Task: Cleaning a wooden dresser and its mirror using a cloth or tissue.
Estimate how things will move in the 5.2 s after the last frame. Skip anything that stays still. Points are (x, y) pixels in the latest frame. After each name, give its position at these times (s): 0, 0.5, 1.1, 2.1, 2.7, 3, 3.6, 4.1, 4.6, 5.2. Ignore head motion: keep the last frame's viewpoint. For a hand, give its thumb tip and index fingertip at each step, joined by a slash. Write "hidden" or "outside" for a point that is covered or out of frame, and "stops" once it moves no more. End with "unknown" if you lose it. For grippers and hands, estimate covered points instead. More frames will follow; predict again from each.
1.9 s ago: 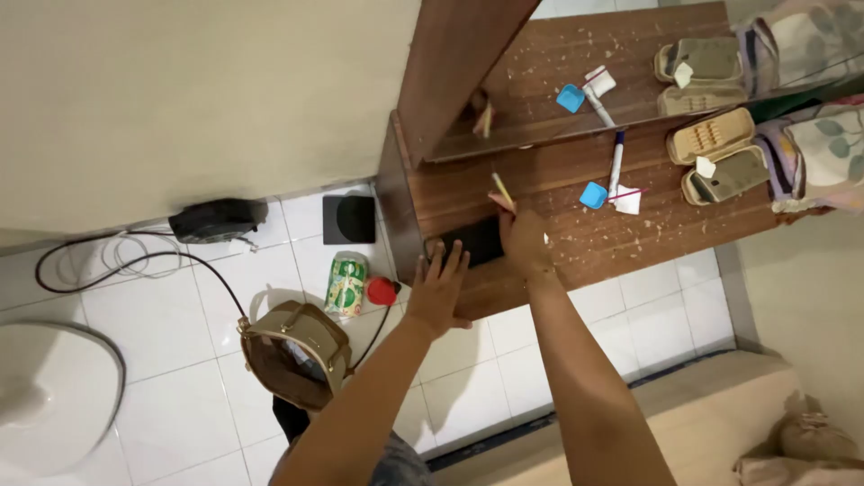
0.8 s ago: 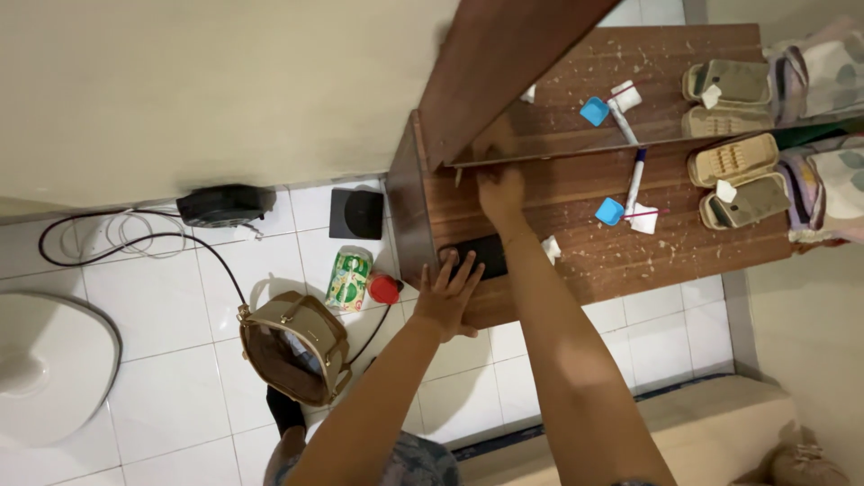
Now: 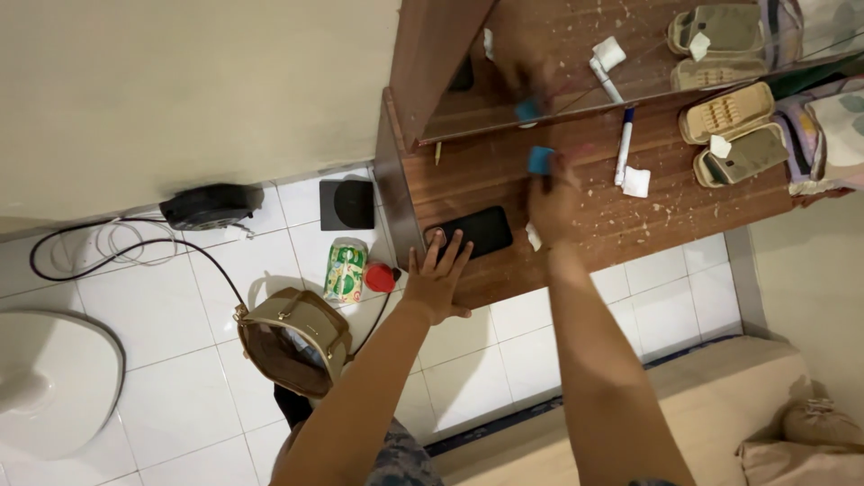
small blue plastic piece: (540, 161) (481, 145) stops
thin red pencil: (574, 157) (529, 169) (478, 183) stops
white marker with blue cap: (624, 146) (624, 146) (586, 142) hidden hidden hidden hidden hidden hidden hidden
crumpled white tissue: (533, 236) (533, 236) (533, 236) (533, 236) (530, 208) (540, 210) (555, 214) (471, 279) (489, 265) (562, 230)
left hand: (471, 318)/(468, 245) (472, 317)/(467, 243) (470, 320)/(467, 244) (469, 316)/(469, 243) (467, 314)/(464, 240) (465, 315)/(463, 240) (465, 315)/(463, 241) (454, 317)/(452, 246) (453, 324)/(453, 245) (453, 326)/(454, 247)
right hand: (537, 170)/(548, 151) (511, 159)/(510, 146) (575, 182)/(585, 181) (461, 128)/(462, 111) (513, 233)/(528, 202) (565, 184)/(594, 163) (528, 238)/(548, 206) (455, 307)/(465, 272) (462, 288)/(486, 256) (528, 249)/(560, 218)

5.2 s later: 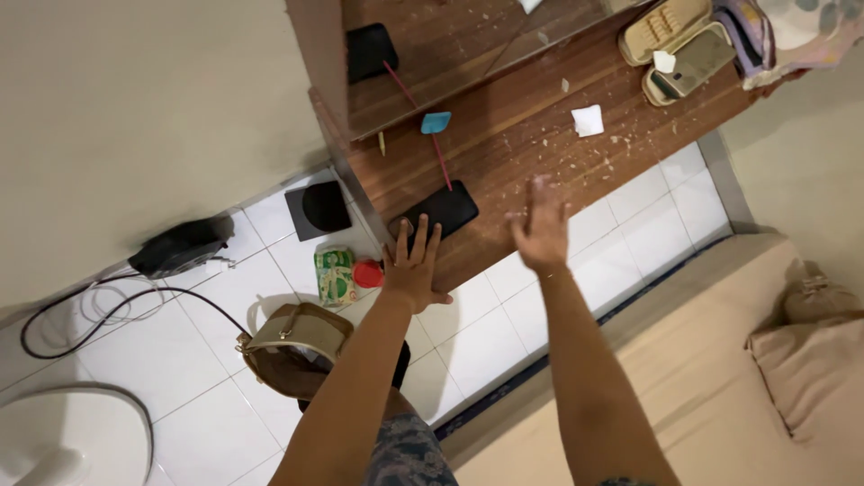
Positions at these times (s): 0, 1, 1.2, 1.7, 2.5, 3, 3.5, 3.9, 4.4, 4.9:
black smartphone: (436, 215) (436, 215) (436, 215) (436, 215) (436, 215) (436, 215) (436, 215) (439, 209) (428, 186) (420, 184)
crumpled white tissue: (539, 185) (522, 104) hidden hidden hidden hidden hidden hidden hidden hidden
folded white tissue: (587, 121) (533, 93) (535, 90) (539, 82) (546, 71) (545, 70) (497, 184) (545, 192) (472, 235) (511, 158)
left hand: (453, 305)/(437, 226) (449, 303)/(436, 225) (452, 300)/(439, 222) (451, 301)/(438, 224) (452, 295)/(439, 218) (452, 295)/(439, 219) (456, 293)/(443, 215) (448, 267)/(443, 222) (425, 234)/(427, 202) (424, 235)/(427, 203)
right hand: (511, 213)/(536, 176) (523, 121)/(528, 92) (494, 105)/(497, 82) (513, 87)/(535, 63) (522, 94)/(558, 65) (524, 90)/(557, 65) (483, 216)/(492, 182) (524, 210)/(548, 183) (455, 254)/(467, 223) (494, 175)/(519, 146)

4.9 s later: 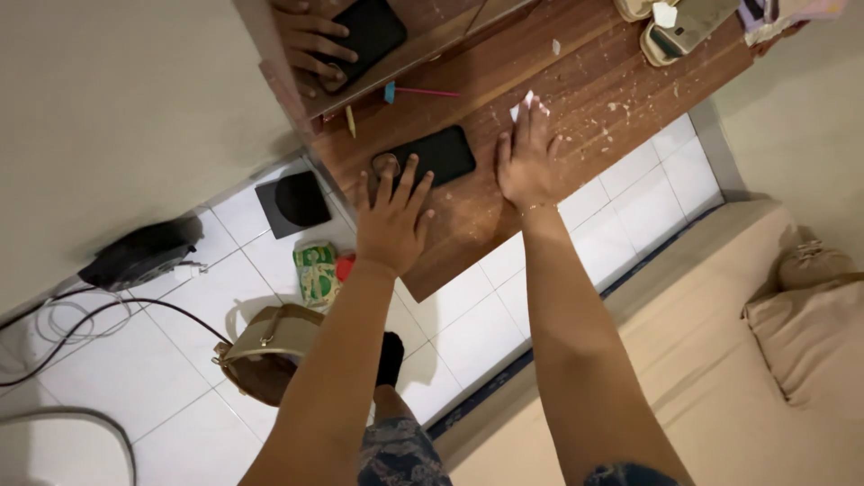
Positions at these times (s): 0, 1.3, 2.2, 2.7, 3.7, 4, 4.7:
black smartphone: (425, 159) (425, 159) (392, 145) (382, 141) (378, 157) (365, 146) (365, 146)
folded white tissue: (522, 108) (426, 253) (459, 136) (455, 143) (448, 155) (463, 151) (516, 99)
left hand: (430, 212)/(429, 174) (417, 206)/(412, 170) (388, 182)/(380, 180) (377, 178)/(369, 173) (381, 183)/(378, 182) (380, 194)/(387, 161) (384, 192)/(381, 163)
right hand: (502, 135)/(527, 99) (417, 289)/(419, 250) (451, 172)/(450, 136) (417, 161)/(416, 123) (438, 191)/(446, 147) (451, 177)/(458, 141) (499, 121)/(518, 87)

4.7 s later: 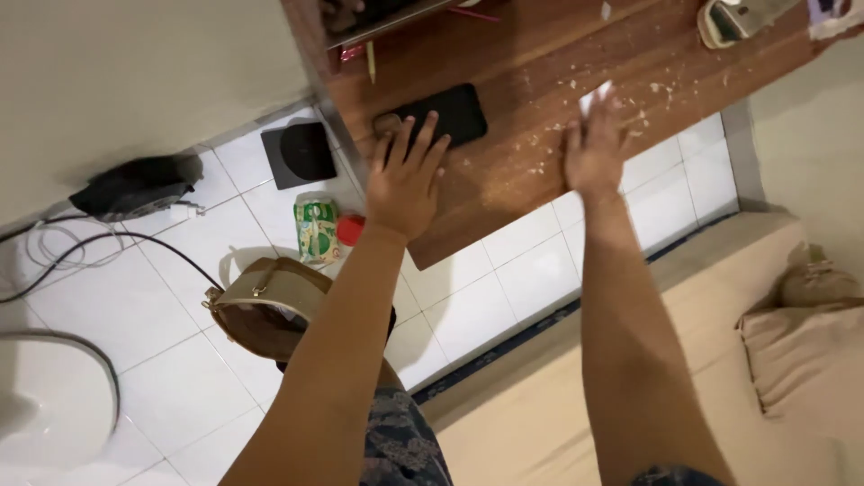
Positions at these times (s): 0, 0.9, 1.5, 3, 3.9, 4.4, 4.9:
folded white tissue: (595, 99) (633, 81) (506, 109) (612, 104) (552, 96) (476, 194) (559, 180)
left hand: (440, 170)/(444, 137) (436, 166)/(444, 131) (436, 168)/(445, 128) (443, 159)/(449, 124) (442, 165)/(449, 130) (454, 166)/(454, 124) (437, 162)/(412, 71)
right hand: (572, 119)/(600, 86) (612, 92)/(635, 65) (498, 136)/(510, 94) (592, 120)/(613, 86) (532, 121)/(551, 83) (481, 219)/(474, 190) (558, 196)/(563, 167)

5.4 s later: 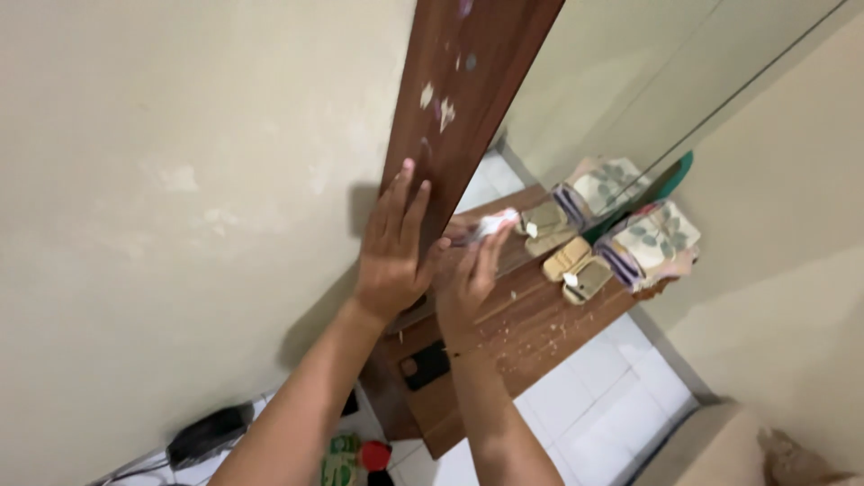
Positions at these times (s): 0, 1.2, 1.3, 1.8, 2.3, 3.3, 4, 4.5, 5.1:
folded white tissue: (499, 223) (455, 199) (480, 135) (452, 134) (401, 284) hidden (450, 195) (454, 260) (484, 273)
left hand: (445, 238)/(420, 182) (390, 157)/(378, 84) (388, 153)/(374, 80) (373, 135)/(354, 62) (380, 159)/(355, 97) (372, 177)/(327, 114) (355, 182)/(315, 120) (358, 181)/(318, 122) (377, 185)/(338, 126)
right hand: (473, 245)/(503, 219) (411, 245)/(448, 202) (435, 190)/(489, 135) (405, 158)/(449, 109) (372, 324)/(384, 286) (368, 327)/(362, 321) (432, 207)/(441, 204) (446, 265)/(453, 266) (481, 273)/(483, 275)

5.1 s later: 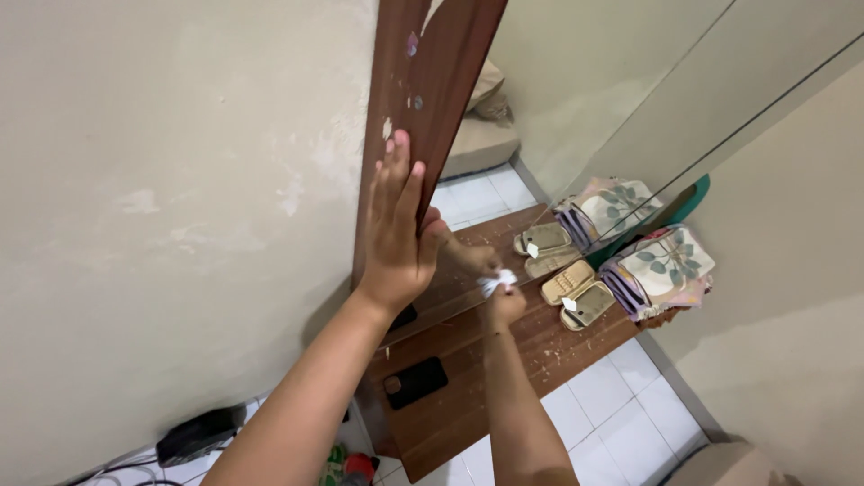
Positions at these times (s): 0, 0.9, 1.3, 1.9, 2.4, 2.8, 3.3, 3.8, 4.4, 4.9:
folded white tissue: (505, 279) (558, 259) (611, 198) (571, 201) (580, 218) (558, 227) (565, 233) (587, 200) (562, 244) (601, 210)
left hand: (446, 218)/(422, 163) (447, 219)/(429, 170) (463, 232)/(484, 199) (465, 252)/(487, 216) (467, 258)/(482, 221) (467, 258)/(483, 223) (465, 262)/(479, 229) (460, 260)/(475, 227) (459, 253)/(486, 228) (459, 256)/(485, 232)
right hand: (502, 279)/(503, 281) (558, 258)/(559, 261) (607, 207)/(605, 204) (556, 213)/(576, 202) (572, 224)/(569, 216) (557, 240)/(559, 223) (564, 237)/(541, 229) (580, 217)/(592, 199) (564, 248)/(543, 239) (596, 222)/(603, 206)

